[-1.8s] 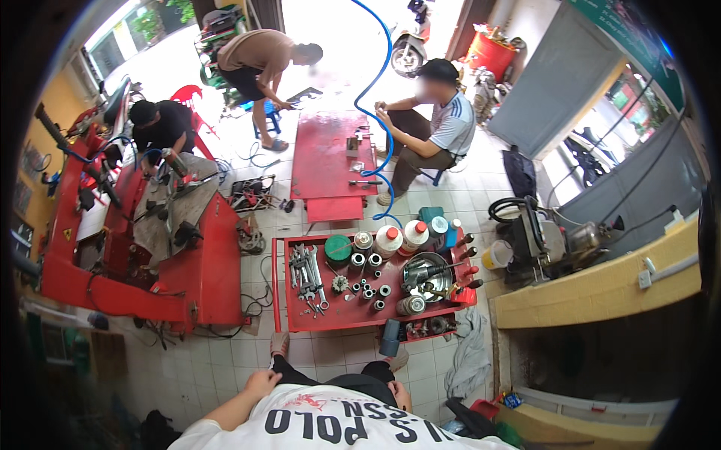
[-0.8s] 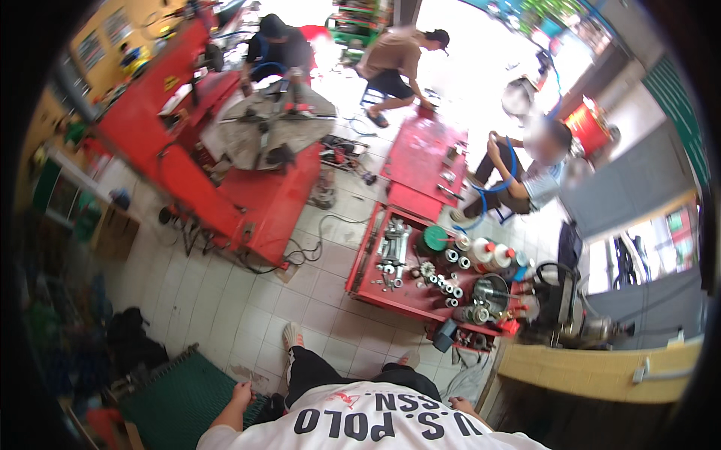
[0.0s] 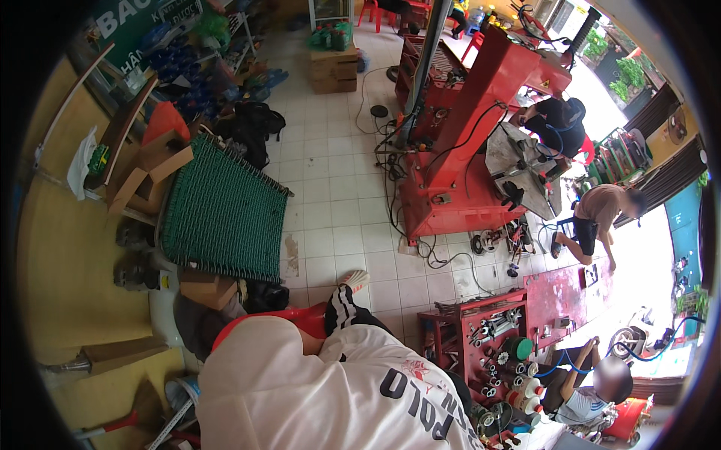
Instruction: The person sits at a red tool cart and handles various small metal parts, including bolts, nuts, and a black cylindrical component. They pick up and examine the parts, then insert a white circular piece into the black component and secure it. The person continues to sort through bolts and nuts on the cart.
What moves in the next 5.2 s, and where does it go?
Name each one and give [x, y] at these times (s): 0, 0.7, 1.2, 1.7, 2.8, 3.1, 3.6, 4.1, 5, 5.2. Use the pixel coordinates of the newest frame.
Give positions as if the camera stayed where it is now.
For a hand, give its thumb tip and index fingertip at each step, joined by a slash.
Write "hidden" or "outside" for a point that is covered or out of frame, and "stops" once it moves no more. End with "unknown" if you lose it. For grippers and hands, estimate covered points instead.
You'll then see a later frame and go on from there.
red plastic chair: [287, 323] [315, 315] [311, 318] hidden [324, 372] [339, 365] hidden hidden hidden hidden
left hand: [343, 332]/[338, 329] [329, 336]/[323, 334] [337, 313]/[330, 308] [384, 304]/[375, 305] [336, 369]/[334, 360] [351, 373]/[348, 366] [357, 374]/[351, 368] [365, 363]/[361, 355] [458, 347]/[463, 344] [492, 331]/[498, 327]
right hand: [427, 383]/[428, 389] [424, 385]/[422, 392] [412, 408]/[405, 414] [389, 421]/[380, 426] [374, 361]/[367, 363] [378, 354]/[374, 354] [383, 336]/[382, 336] [389, 334]/[389, 334] [476, 351]/[479, 350] [500, 350]/[503, 353]

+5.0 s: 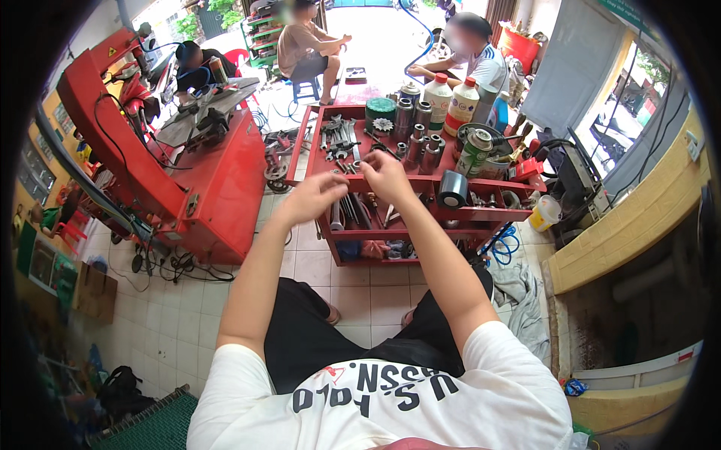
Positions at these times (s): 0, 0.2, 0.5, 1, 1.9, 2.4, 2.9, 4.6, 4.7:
toothed metal sprocket on black cylindrical hub: [383, 126] [383, 126] [382, 125] [373, 121] [327, 122] [312, 126] [321, 128] [317, 139] [317, 139]
left hand: [344, 189]/[346, 184] [333, 140]/[331, 134] [338, 144]/[318, 123] [339, 147]/[320, 124] [337, 137]/[327, 131] [328, 131]/[317, 132] [340, 141]/[326, 135] [335, 145]/[306, 129] [335, 145]/[306, 129]
right hand: [362, 165]/[366, 163] [370, 134]/[377, 131] [377, 135]/[398, 120] [366, 133]/[385, 114] [346, 155]/[352, 138] [348, 175]/[349, 165] [350, 175]/[351, 166] [341, 175]/[340, 168] [341, 176]/[340, 168]

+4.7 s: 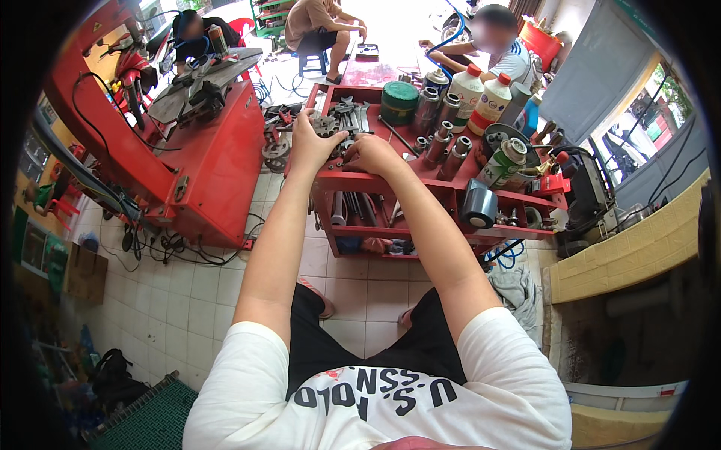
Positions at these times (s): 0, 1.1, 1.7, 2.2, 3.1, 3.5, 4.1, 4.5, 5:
small steel nut: hidden hidden hidden [365, 117] [355, 128] stops
left hand: [344, 133]/[312, 112] [342, 128]/[320, 110] [348, 146]/[349, 133] [359, 130]/[357, 125] [350, 131]/[348, 127] [350, 131]/[349, 126] [349, 133]/[349, 127] [348, 132]/[347, 130] [350, 132]/[347, 134]
right hand: [348, 168]/[348, 159] [355, 145]/[358, 139] [351, 139]/[353, 136] [367, 121]/[364, 116] [356, 133]/[357, 131] [358, 131]/[357, 130] [354, 133]/[350, 134] [354, 135]/[351, 137] [355, 139]/[353, 140]

